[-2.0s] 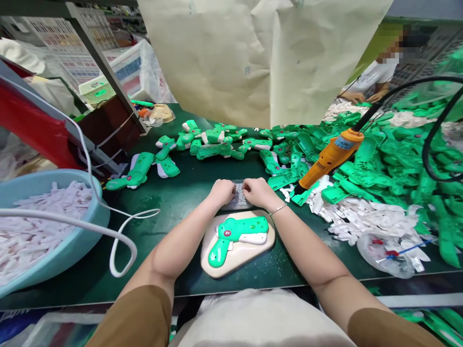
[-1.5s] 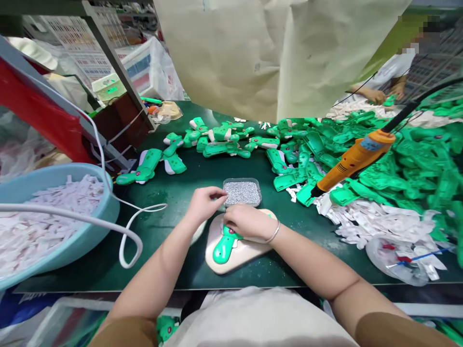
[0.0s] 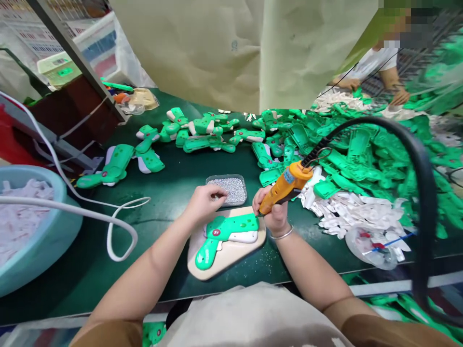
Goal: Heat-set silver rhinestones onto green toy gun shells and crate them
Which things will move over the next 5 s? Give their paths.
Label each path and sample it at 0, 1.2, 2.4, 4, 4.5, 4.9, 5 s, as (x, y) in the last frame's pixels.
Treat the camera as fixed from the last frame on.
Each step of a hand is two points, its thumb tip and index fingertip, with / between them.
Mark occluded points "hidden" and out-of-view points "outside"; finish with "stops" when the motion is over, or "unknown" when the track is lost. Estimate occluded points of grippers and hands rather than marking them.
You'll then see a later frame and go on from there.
green and white toy gun shell: (224, 231) (224, 231) (215, 240) (241, 239) (218, 295) hidden hidden
orange electric screwdriver: (284, 187) (258, 190) (274, 192) (233, 219) (304, 162) stops
left hand: (223, 197)/(227, 197) (201, 258)/(206, 261) (212, 246)/(211, 219) (214, 264)/(219, 232) (204, 298)/(201, 259) unknown
right hand: (273, 206)/(260, 202) (240, 219)/(233, 212) (247, 237)/(229, 222) (200, 285)/(195, 261) unknown

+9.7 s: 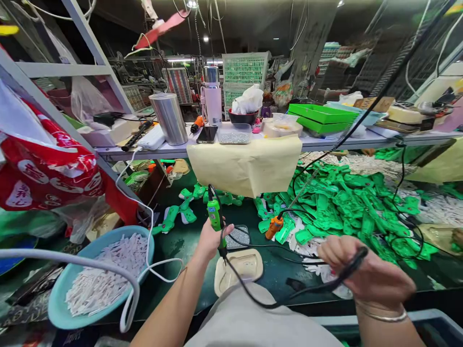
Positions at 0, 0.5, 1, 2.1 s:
green electric screwdriver with black cord: (216, 222) (206, 224) (207, 231) (205, 202)
left hand: (235, 225)/(222, 220) (217, 211)/(214, 213) (213, 220)/(215, 215) (214, 193)/(214, 194)
right hand: (373, 258)/(359, 268) (387, 240)/(378, 263) (386, 231)/(382, 237) (286, 273)/(289, 296)

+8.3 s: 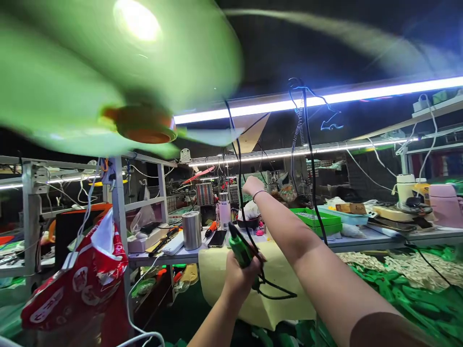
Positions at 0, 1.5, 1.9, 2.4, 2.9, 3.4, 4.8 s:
green electric screwdriver with black cord: (242, 254) (291, 259) (272, 247) (271, 291) (273, 309) (292, 327) (283, 333)
left hand: (263, 253)/(254, 252) (284, 278)/(288, 264) (294, 261)/(283, 257) (289, 302)/(272, 286) (291, 312)/(283, 296) outside/(292, 313) outside/(297, 341)
right hand: (243, 187)/(245, 185) (292, 109)/(294, 115) (302, 17)/(300, 12) unknown

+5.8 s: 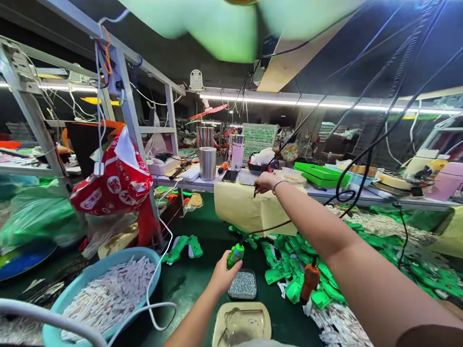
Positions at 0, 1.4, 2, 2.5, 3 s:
white power socket on a cable: (98, 169) (98, 169) (90, 178) (87, 172) (85, 164)

